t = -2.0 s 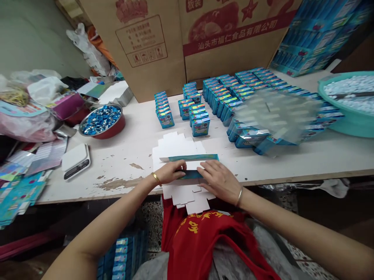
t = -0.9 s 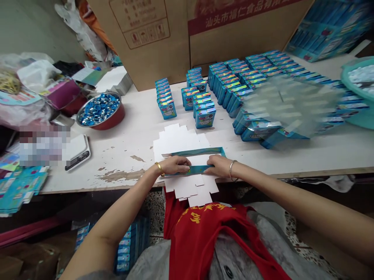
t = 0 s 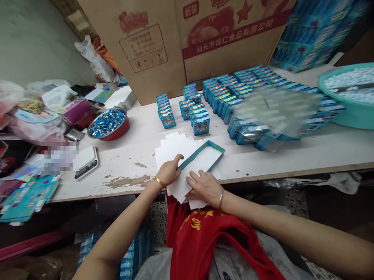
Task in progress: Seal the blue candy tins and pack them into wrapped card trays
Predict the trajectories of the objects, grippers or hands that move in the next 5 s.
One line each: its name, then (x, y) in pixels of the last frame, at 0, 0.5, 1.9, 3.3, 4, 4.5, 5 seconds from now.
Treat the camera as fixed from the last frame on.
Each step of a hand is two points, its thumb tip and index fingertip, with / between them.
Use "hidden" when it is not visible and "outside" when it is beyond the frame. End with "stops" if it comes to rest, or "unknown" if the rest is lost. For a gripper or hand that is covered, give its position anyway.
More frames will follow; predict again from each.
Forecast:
blue and white card tray: (196, 166) (202, 164) (201, 155) (202, 160) (204, 161) (205, 156) (204, 151)
bunch of blue candy tins: (199, 120) (199, 120) (199, 120) (198, 119) (207, 119) (210, 131) (208, 126)
left hand: (178, 168)/(183, 160) (191, 181)/(192, 180) (203, 180)/(202, 181) (204, 126)/(198, 106) (206, 130)/(199, 98) (210, 140)/(212, 113) (202, 108)/(187, 90)
right hand: (189, 191)/(190, 181) (208, 181)/(208, 183) (211, 178)/(208, 179) (208, 157)/(213, 144) (214, 160)/(213, 143) (214, 156)/(214, 141) (208, 151)/(219, 138)

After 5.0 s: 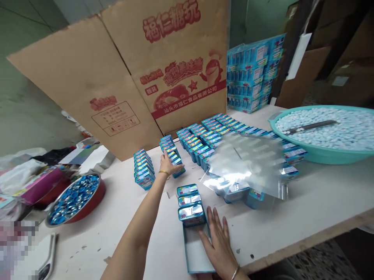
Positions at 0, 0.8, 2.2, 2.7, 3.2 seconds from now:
blue and white card tray: (196, 237) (196, 237) (197, 233) (197, 247) (197, 247)
bunch of blue candy tins: (175, 163) (174, 167) (202, 247) (198, 264) (198, 264)
clear plastic wrapping sleeve: hidden hidden hidden (248, 167) (240, 162)
left hand: (184, 167)/(165, 150) (178, 171)/(165, 156) outside/(201, 219) (242, 267)/(220, 215) (220, 169)/(216, 174)
right hand: (202, 229)/(209, 210) (201, 228)/(205, 207) (222, 227)/(218, 206) (236, 190)/(237, 194) (231, 183)/(242, 189)

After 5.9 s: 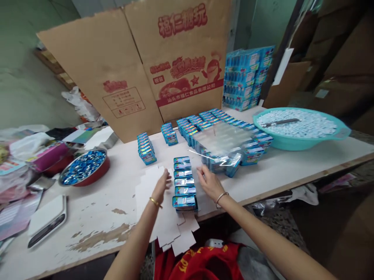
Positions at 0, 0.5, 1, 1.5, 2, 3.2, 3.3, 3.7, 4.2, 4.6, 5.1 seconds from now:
blue and white card tray: (185, 187) (186, 185) (144, 210) (140, 266) (149, 248) (148, 233) stops
bunch of blue candy tins: (182, 167) (184, 167) (135, 184) (145, 229) (156, 216) (151, 207) stops
bunch of blue candy tins: (185, 194) (187, 192) (140, 230) outside (143, 272) (144, 248) stops
clear plastic wrapping sleeve: (190, 162) (200, 173) (170, 177) (172, 198) (170, 188) (163, 177) (163, 176) (160, 176) (157, 178) (155, 184) (157, 184)
right hand: (198, 171)/(197, 173) (198, 181)/(198, 186) (166, 182)/(164, 183) (171, 208)/(167, 210) (170, 198)/(166, 200) (172, 190)/(168, 188) (172, 188)/(168, 186) (169, 188)/(166, 187) (168, 190)/(165, 189) (165, 198)/(164, 194) (167, 200)/(173, 203)

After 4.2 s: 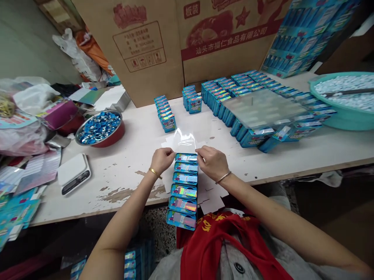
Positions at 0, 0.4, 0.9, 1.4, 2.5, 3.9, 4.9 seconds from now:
clear plastic wrapping sleeve: (185, 142) (184, 148) (182, 149) (181, 150) (179, 152) (175, 156) (178, 184)
left hand: (173, 155)/(173, 161) (172, 160)/(171, 165) (170, 166)/(170, 171) (171, 167)/(171, 172) (169, 177)/(167, 183) (165, 180)/(165, 186) (161, 195)/(155, 180)
right hand: (200, 155)/(195, 154) (198, 163)/(194, 159) (195, 165)/(200, 168) (195, 166)/(196, 168) (196, 174)/(198, 175) (192, 174)/(195, 179) (208, 198)/(209, 203)

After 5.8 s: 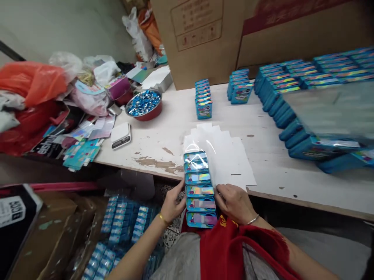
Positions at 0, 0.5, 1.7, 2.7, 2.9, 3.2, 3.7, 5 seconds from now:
blue and white card tray: (199, 192) (205, 155) (211, 142) (223, 143) (208, 143) (162, 138) (146, 138) (153, 134)
bunch of blue candy tins: (196, 168) (206, 136) (209, 124) (214, 132) (196, 133) (147, 132) (134, 135) (143, 131)
bunch of blue candy tins: (201, 205) (204, 162) (213, 148) (237, 147) (223, 144) (174, 136) (156, 136) (162, 132)
clear plastic wrapping sleeve: (199, 171) (205, 145) (212, 138) (226, 138) (209, 138) (161, 134) (145, 135) (153, 131)
white card tray blank: hidden (202, 165) (202, 165) (202, 165) (202, 165) (202, 165) (202, 165) (232, 146)
left hand: (186, 199)/(187, 182) (191, 156)/(194, 152) (211, 161)/(210, 162) (201, 124)/(192, 130) (185, 127)/(178, 133) (143, 127)/(137, 133) (130, 128)/(125, 133) (234, 166)/(226, 172)
right hand: (216, 192)/(218, 198) (224, 158)/(224, 161) (225, 158)/(222, 144) (264, 146)/(265, 157) (243, 142)/(247, 153) (182, 130)/(189, 138) (159, 128)/(166, 133) (256, 176)/(245, 171)

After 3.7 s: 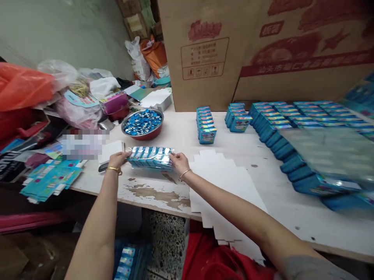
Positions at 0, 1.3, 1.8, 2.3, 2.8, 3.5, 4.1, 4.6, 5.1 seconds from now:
blue and white card tray: (151, 160) (160, 157) stops
bunch of blue candy tins: (140, 157) (149, 152) stops
bunch of blue candy tins: (161, 158) (170, 154) stops
clear plastic wrapping sleeve: (151, 157) (160, 153) stops
white card tray blank: (215, 194) (248, 177) (245, 189) (248, 190) (249, 188) (252, 178) stops
left hand: (133, 148)/(126, 154) (267, 208)/(252, 211) (236, 221)/(244, 217) (252, 223)/(249, 221) (262, 222)/(260, 221) (273, 217)/(264, 210) (266, 233)/(250, 200) (269, 223)/(288, 204) (271, 222)/(277, 194)
right hand: (170, 151)/(176, 157) (285, 217)/(271, 209) (295, 228)/(277, 219) (308, 244)/(290, 233) (291, 236)/(274, 223) (294, 236)/(299, 223) (282, 230)/(267, 212) (276, 223)/(263, 215) (279, 224)/(315, 215)

